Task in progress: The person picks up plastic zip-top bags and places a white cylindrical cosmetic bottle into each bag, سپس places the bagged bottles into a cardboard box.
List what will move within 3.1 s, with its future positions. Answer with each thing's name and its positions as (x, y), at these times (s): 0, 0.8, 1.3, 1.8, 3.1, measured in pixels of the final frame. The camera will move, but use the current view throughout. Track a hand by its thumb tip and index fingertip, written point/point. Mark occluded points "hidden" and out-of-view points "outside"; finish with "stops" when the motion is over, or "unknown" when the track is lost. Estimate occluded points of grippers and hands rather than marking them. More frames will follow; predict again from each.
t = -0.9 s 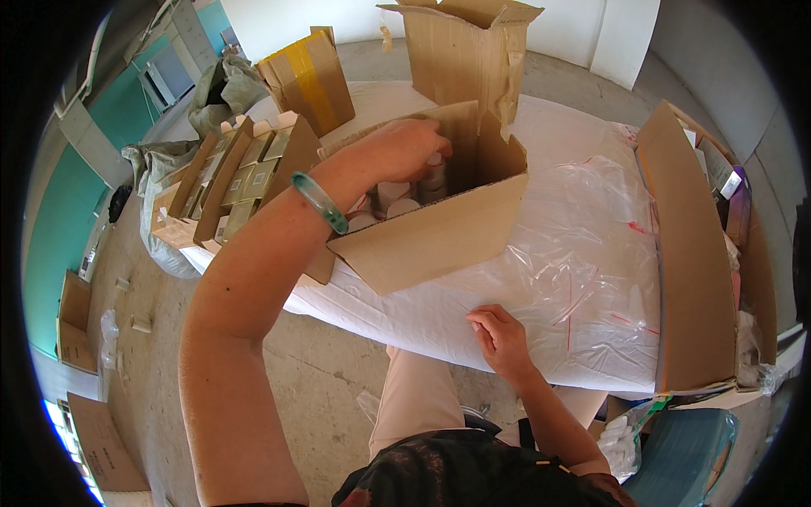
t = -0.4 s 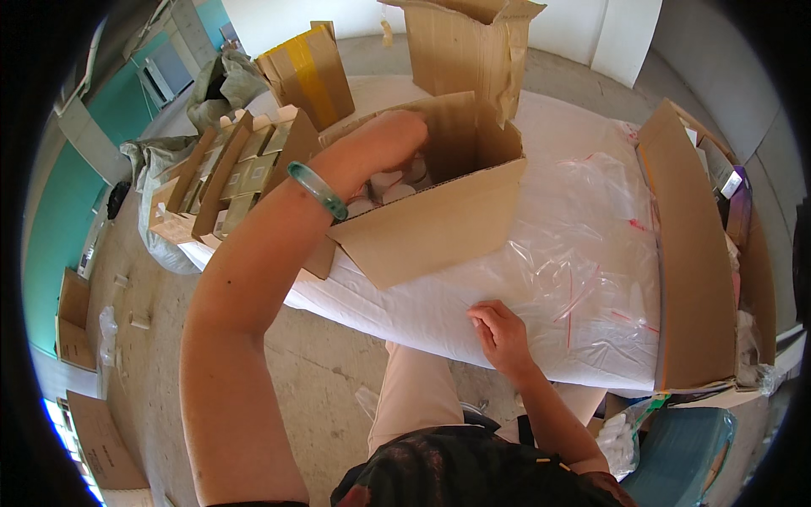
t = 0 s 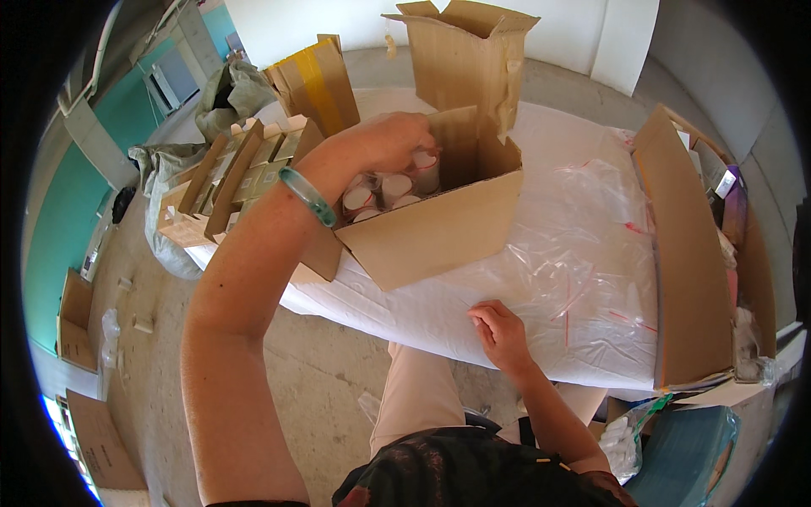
bagged white cylindrical cosmetic bottle: (426, 171) (432, 171) (437, 172) (439, 197) hidden
left hand: (406, 169)/(426, 155) (419, 169)/(440, 147) (428, 175)/(447, 164) (439, 202)/(446, 197) (434, 164)/(447, 140)

